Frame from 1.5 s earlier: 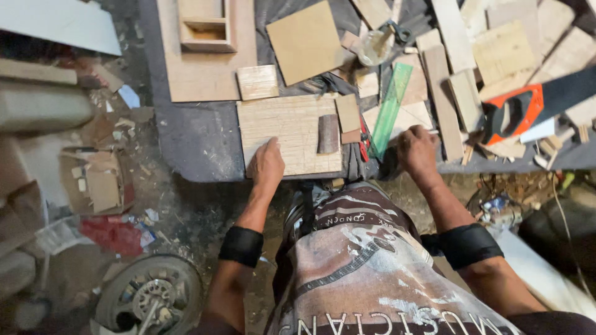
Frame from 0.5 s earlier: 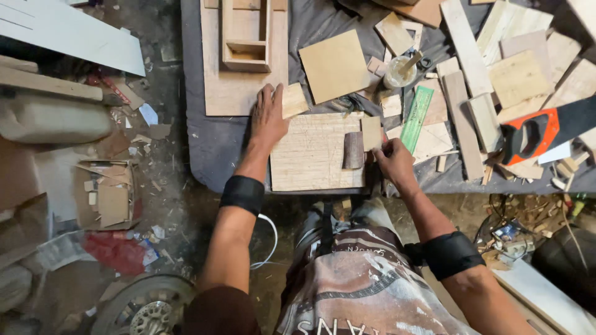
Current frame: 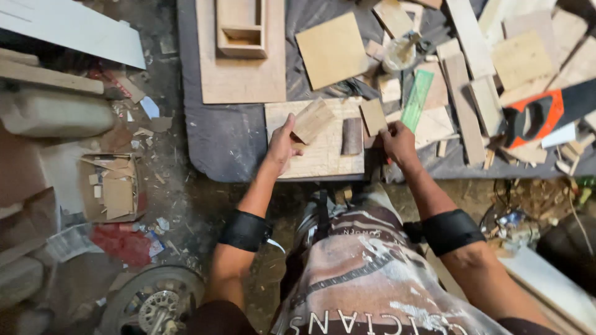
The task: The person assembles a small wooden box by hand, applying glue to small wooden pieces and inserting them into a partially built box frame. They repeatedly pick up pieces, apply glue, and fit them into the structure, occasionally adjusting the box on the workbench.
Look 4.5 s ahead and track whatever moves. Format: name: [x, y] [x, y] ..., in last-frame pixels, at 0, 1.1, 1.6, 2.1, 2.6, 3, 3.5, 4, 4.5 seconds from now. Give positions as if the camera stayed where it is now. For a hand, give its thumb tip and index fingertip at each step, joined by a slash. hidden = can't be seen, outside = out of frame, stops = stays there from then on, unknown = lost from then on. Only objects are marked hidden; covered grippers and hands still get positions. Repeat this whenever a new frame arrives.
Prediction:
small pale grained wood block: [313, 121] [315, 136] stops
small pinkish-brown plywood piece: [370, 141] [368, 117] [383, 134] [347, 145] [369, 139] [379, 131] [422, 97] [338, 138] [333, 137]
small tan plywood rectangle: [373, 117] [388, 115] [398, 123] stops
pale pinkish plywood panel: [529, 28] [529, 28] [529, 28] [529, 28] [523, 24] [576, 23] [497, 92] [386, 142] [474, 53]
yellowish stained plywood square: [521, 60] [521, 60] [521, 60] [521, 60] [507, 56] [509, 64] stops
left hand: [292, 117]/[304, 122] [318, 153]/[319, 135] [397, 118]/[398, 109] [378, 128]/[373, 127] [412, 129]/[410, 132] [427, 121]/[423, 119] [493, 84]/[488, 75] [390, 143]/[386, 125] [371, 140]/[368, 140]
right hand: [382, 129]/[387, 128] [378, 142]/[381, 121] [414, 155]/[412, 137] [491, 100]/[504, 78] [548, 46]/[549, 44] outside [547, 122]/[556, 109] [438, 149]/[432, 133] [513, 110]/[521, 99]

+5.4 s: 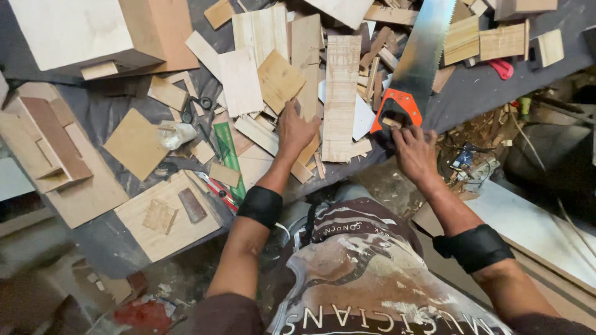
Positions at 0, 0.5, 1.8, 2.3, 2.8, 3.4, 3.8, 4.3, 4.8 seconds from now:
small pinkish-brown plywood piece: hidden hidden [168, 242] [149, 244] [147, 249] [141, 242] stops
hand saw with orange handle: [411, 82] [418, 97] [418, 97] [418, 97] hidden hidden hidden hidden hidden
long tan plywood strip: [305, 63] [296, 95] [248, 198] [180, 155] [95, 95] [75, 99] [58, 154] [60, 172] [63, 201]
left hand: [317, 118]/[294, 102] [279, 142]/[295, 124] [165, 254]/[165, 244] [144, 252]/[139, 248] [134, 270]/[118, 253] outside outside outside outside
right hand: [401, 148]/[395, 128] [348, 127]/[349, 105] [240, 230]/[240, 213] [158, 210]/[164, 200] [49, 151]/[39, 151] [8, 142]/[4, 133] [6, 221]/[4, 213] [27, 241]/[17, 233] outside/[23, 274]

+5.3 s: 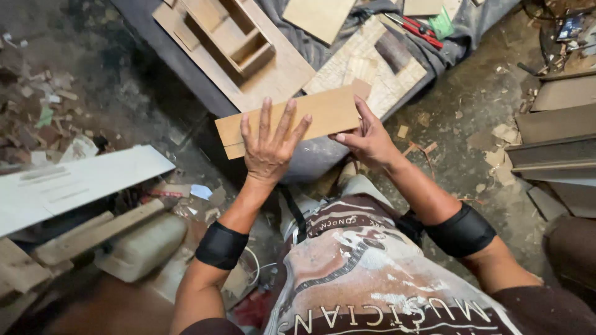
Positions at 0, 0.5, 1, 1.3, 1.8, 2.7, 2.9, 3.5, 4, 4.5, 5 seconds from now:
long tan plywood strip: [289, 122] [317, 124] [279, 112] [231, 112] [190, 130] [177, 59] outside outside outside outside outside
left hand: [291, 133]/[308, 113] [319, 135]/[333, 111] [283, 138]/[277, 105] [221, 135]/[230, 115] [168, 122]/[199, 143] [148, 80]/[170, 62] [111, 2]/outside outside outside outside outside
right hand: [339, 137]/[343, 94] [374, 119]/[371, 84] [320, 99]/[326, 77] [248, 95]/[255, 77] [252, 109]/[249, 95] [294, 43]/[287, 57] [283, 36]/[278, 47] [231, 35]/[230, 42] [221, 27]/[219, 34] [232, 41]/[231, 47] [258, 76]/[261, 76]

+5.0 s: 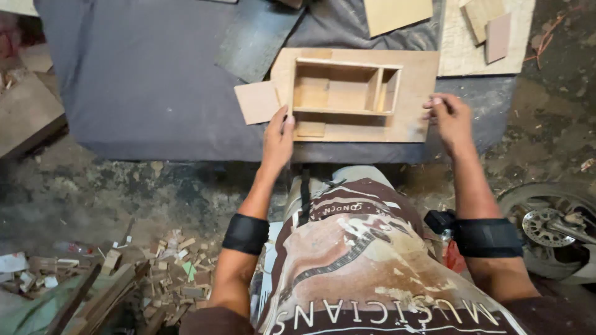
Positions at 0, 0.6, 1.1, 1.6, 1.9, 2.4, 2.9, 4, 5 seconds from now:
long tan plywood strip: [292, 107] [295, 111] [294, 95] [293, 75] [293, 74] [294, 74] [292, 105] [294, 116] [293, 115]
left hand: [291, 119]/[285, 106] [288, 95]/[285, 89] [298, 85]/[288, 78] [296, 78]/[285, 72] [298, 78]/[288, 71] [299, 75]/[290, 69] [293, 69]/[287, 70] [295, 76]/[292, 73] [293, 104]/[290, 99]
right hand: [436, 100]/[431, 97] [410, 80]/[405, 76] [432, 64]/[424, 64] [432, 55]/[426, 53] [432, 56]/[427, 54] [432, 54]/[426, 51] [430, 63]/[427, 60] [418, 109]/[416, 104] [434, 107]/[432, 101]

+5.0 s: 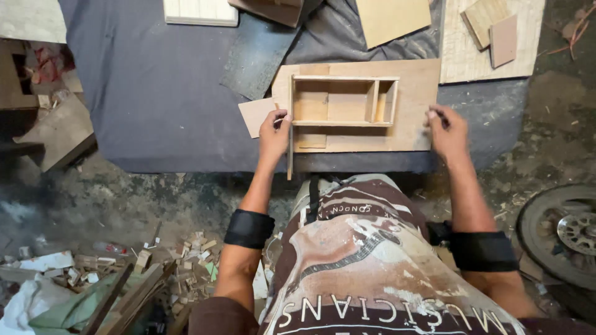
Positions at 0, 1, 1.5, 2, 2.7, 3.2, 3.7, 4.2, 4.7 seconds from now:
small pale grained wood block: [484, 19] [481, 16] [358, 39] [301, 75] stops
long tan plywood strip: [291, 128] [290, 112] [287, 116] [285, 109] [290, 93] stops
left hand: [289, 117]/[287, 112] [287, 115]/[281, 108] [286, 108]/[283, 101] [289, 109]/[281, 99] [296, 91]/[287, 94] [295, 91]/[288, 97] [296, 90]/[289, 96] [295, 97]/[288, 98] [296, 96]/[289, 99]
right hand: [429, 114]/[429, 108] [474, 36]/outside [376, 25]/[361, 27] [312, 70]/[302, 63] [311, 72]/[299, 68] [313, 74]/[312, 66] [312, 79]/[311, 71] [314, 79]/[309, 68] [311, 79]/[304, 68]

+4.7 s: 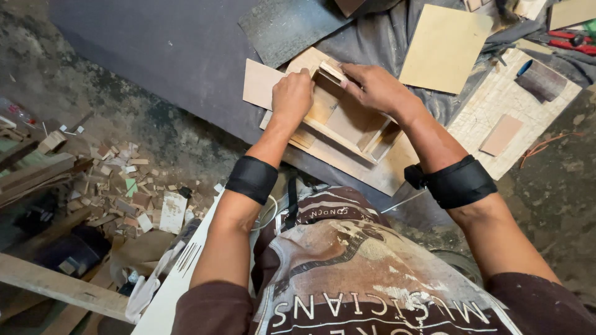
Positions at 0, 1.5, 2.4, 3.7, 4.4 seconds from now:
small pale grained wood block: [332, 71] [330, 73] [327, 72] [351, 69] [421, 90]
long tan plywood strip: [310, 76] [310, 77] [288, 111] [296, 105] [292, 112]
left hand: [313, 84]/[305, 81] [306, 86]/[303, 84] [295, 129]/[299, 81] [288, 120]/[298, 87] [290, 117]/[302, 85]
right hand: [341, 84]/[339, 67] [338, 86]/[337, 66] [338, 82]/[332, 62] [360, 81]/[363, 66] [428, 102]/[437, 82]

